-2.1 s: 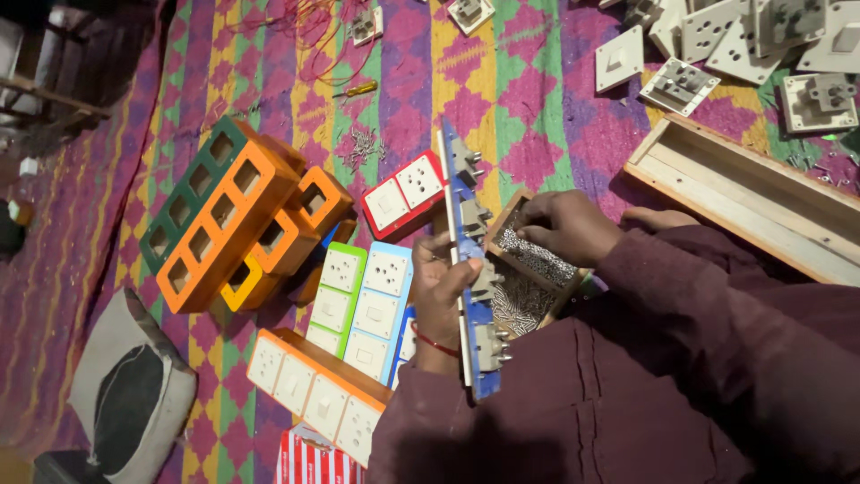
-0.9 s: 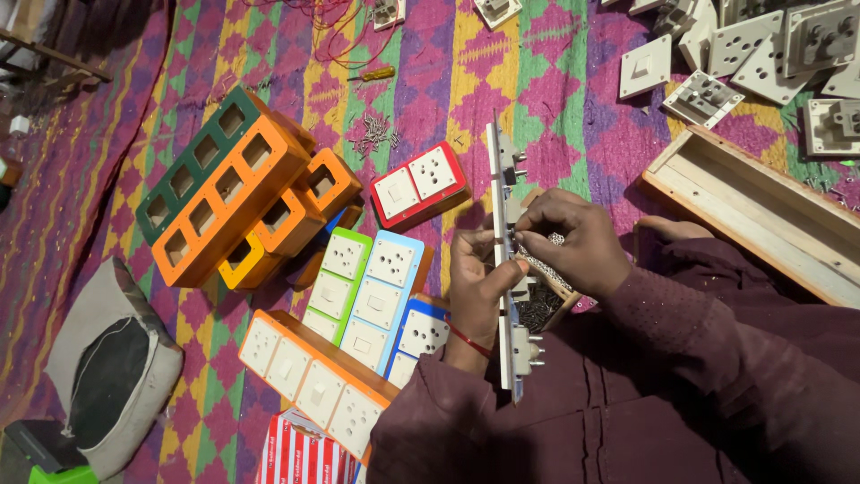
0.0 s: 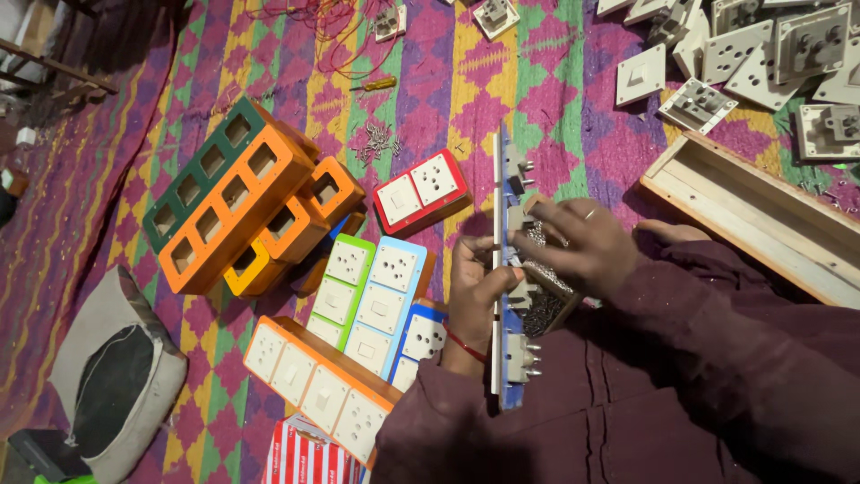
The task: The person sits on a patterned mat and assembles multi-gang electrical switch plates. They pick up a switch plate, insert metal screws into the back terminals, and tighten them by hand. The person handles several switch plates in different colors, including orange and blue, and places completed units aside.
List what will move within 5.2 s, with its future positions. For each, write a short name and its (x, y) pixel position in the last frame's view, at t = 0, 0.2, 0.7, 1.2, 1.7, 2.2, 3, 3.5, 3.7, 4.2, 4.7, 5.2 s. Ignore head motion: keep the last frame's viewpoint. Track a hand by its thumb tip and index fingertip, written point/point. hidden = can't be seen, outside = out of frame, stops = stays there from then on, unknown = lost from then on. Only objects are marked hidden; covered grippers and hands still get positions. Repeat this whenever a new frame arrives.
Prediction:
long blue switch plate with white modules: (509, 262) (510, 262) (504, 265) (492, 254) (495, 253) (494, 254) (496, 254) (496, 254) (495, 253) (487, 249) (492, 250) (522, 247)
left hand: (513, 273)/(494, 242) (515, 272)/(495, 239) (510, 268)/(490, 235) (488, 263)/(486, 214) (490, 266)/(485, 214) (493, 264)/(486, 214) (491, 264)/(486, 213) (490, 265)/(485, 214) (489, 262)/(484, 210) (480, 262)/(473, 211) (487, 265)/(482, 211) (539, 278)/(513, 215)
right hand: (543, 234)/(513, 231) (542, 234)/(519, 224) (581, 243)/(554, 229) (547, 256)/(542, 252) (521, 241)/(523, 239) (549, 275)/(543, 261) (521, 251)/(518, 242) (516, 253)/(517, 240) (518, 255)/(516, 251) (526, 260)/(513, 250) (528, 242)/(516, 231) (525, 229)/(541, 184)

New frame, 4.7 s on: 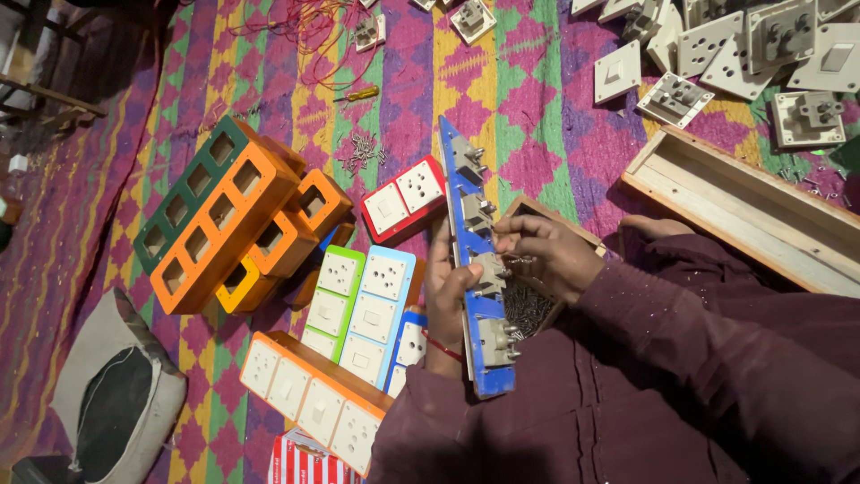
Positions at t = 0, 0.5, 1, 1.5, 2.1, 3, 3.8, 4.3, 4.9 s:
long blue switch plate with white modules: (477, 251) (507, 248) (529, 229) (495, 214) (509, 221) (516, 226) (500, 223) stops
left hand: (471, 268)/(465, 214) (524, 278)/(496, 216) (538, 301)/(521, 229) (488, 292)/(478, 221) (506, 289)/(494, 227) (523, 280)/(503, 219) (505, 256)/(487, 221) (509, 255)/(491, 223) (515, 255)/(495, 222)
right hand: (513, 242)/(501, 231) (508, 229)/(524, 184) (531, 203)/(565, 176) (526, 230)/(519, 220) (545, 263)/(527, 248) (531, 267)/(516, 231) (538, 277)/(524, 267) (533, 230)/(533, 225) (515, 228)/(516, 223)

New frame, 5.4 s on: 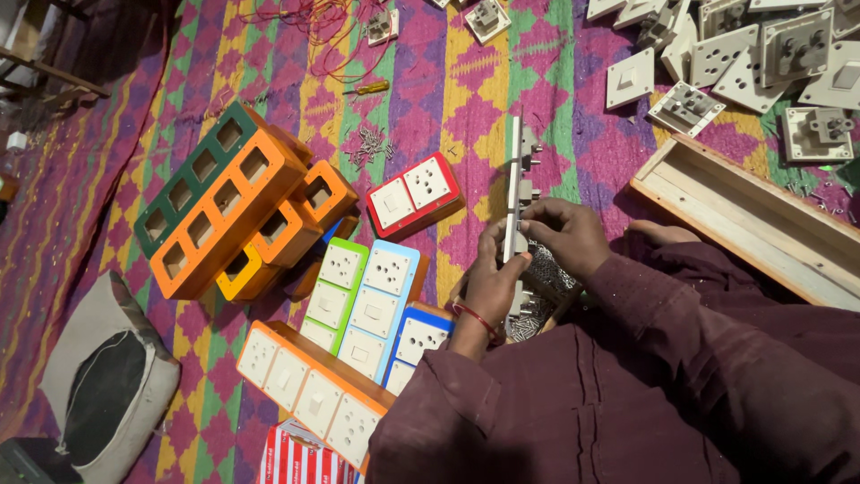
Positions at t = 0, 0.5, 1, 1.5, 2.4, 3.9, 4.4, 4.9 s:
left hand: (527, 257)/(509, 222) (525, 254)/(507, 220) (523, 256)/(503, 218) (506, 256)/(519, 236) (486, 263)/(499, 232) (494, 265)/(506, 228) stops
right hand: (526, 225)/(524, 220) (547, 229)/(530, 211) (546, 243)/(533, 223) (541, 270)/(538, 264) (542, 279)/(541, 270) (520, 239)/(521, 240) stops

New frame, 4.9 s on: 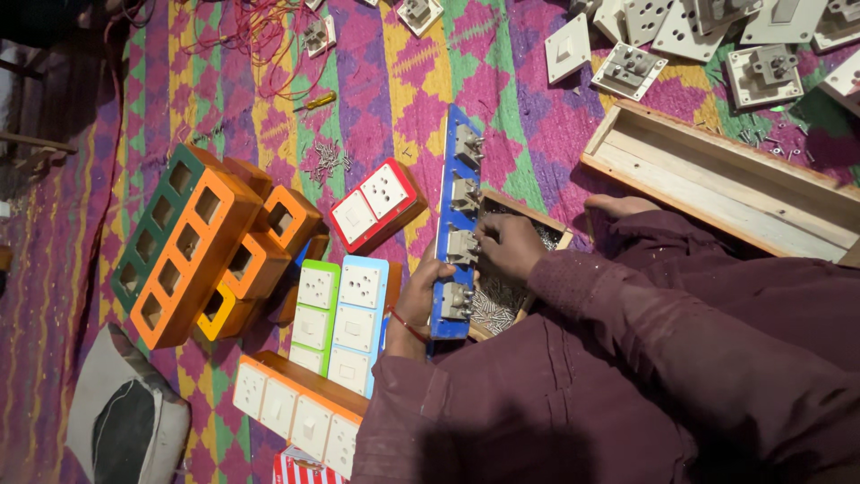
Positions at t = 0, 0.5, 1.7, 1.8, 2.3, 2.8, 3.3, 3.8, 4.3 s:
long blue switch plate with white modules: (460, 221) (460, 221) (460, 220) (461, 220) (479, 205) (479, 203) (472, 198) (452, 202) (453, 203)
left hand: (448, 267)/(462, 231) (448, 268)/(464, 231) (451, 268)/(461, 225) (460, 271)/(468, 224) (507, 284)/(461, 236) (499, 277)/(473, 246) (480, 274)/(459, 236) (456, 257)/(442, 230) (460, 255)/(446, 229)
right hand: (479, 238)/(479, 236) (488, 238)/(484, 233) (479, 216)/(482, 225) (477, 210)/(476, 212) (485, 199)/(476, 207) (485, 194)/(472, 201) (493, 210)/(489, 211) (516, 248)/(512, 247) (471, 232)/(471, 231)

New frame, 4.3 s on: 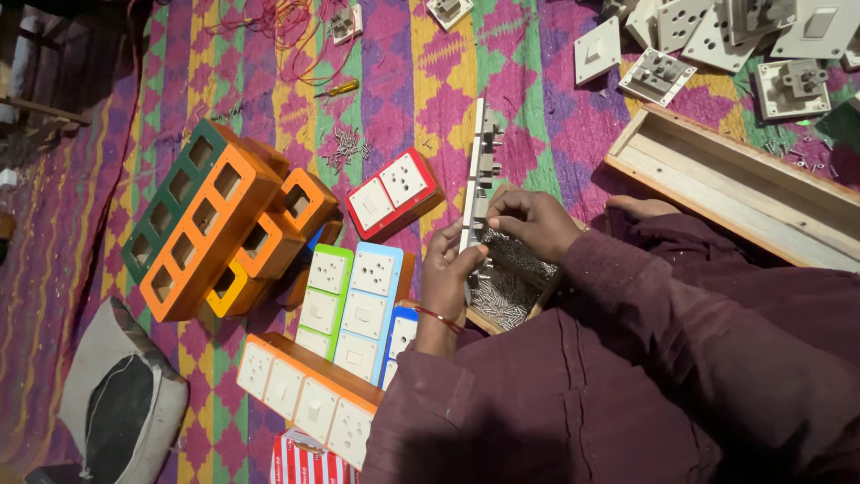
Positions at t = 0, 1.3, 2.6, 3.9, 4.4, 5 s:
right hand: (492, 225)/(492, 224) (528, 253)/(514, 248) (498, 217)/(495, 216) (491, 219)/(489, 211) (517, 258)/(499, 242) (507, 206)/(507, 201)

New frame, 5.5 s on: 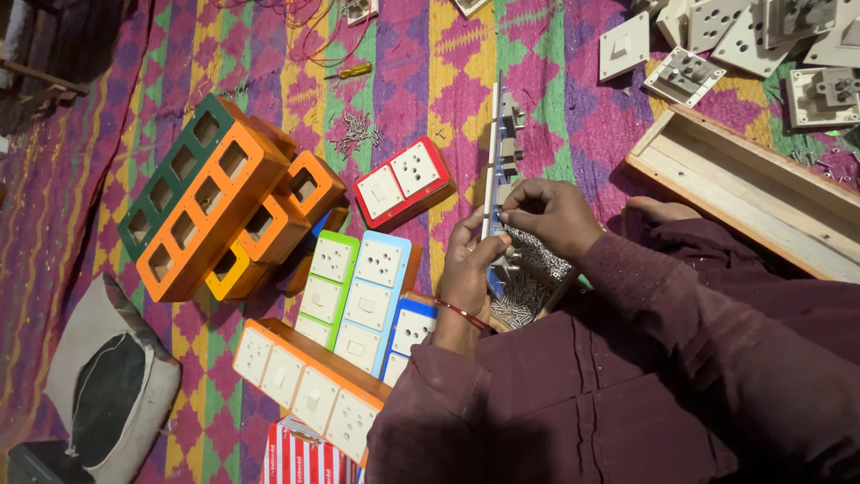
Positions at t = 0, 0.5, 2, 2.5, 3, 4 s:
right hand: (507, 220)/(509, 214) (507, 216)/(505, 208) (553, 247)/(533, 233) (540, 218)/(538, 217) (505, 212)/(510, 211) (530, 216)/(529, 212)

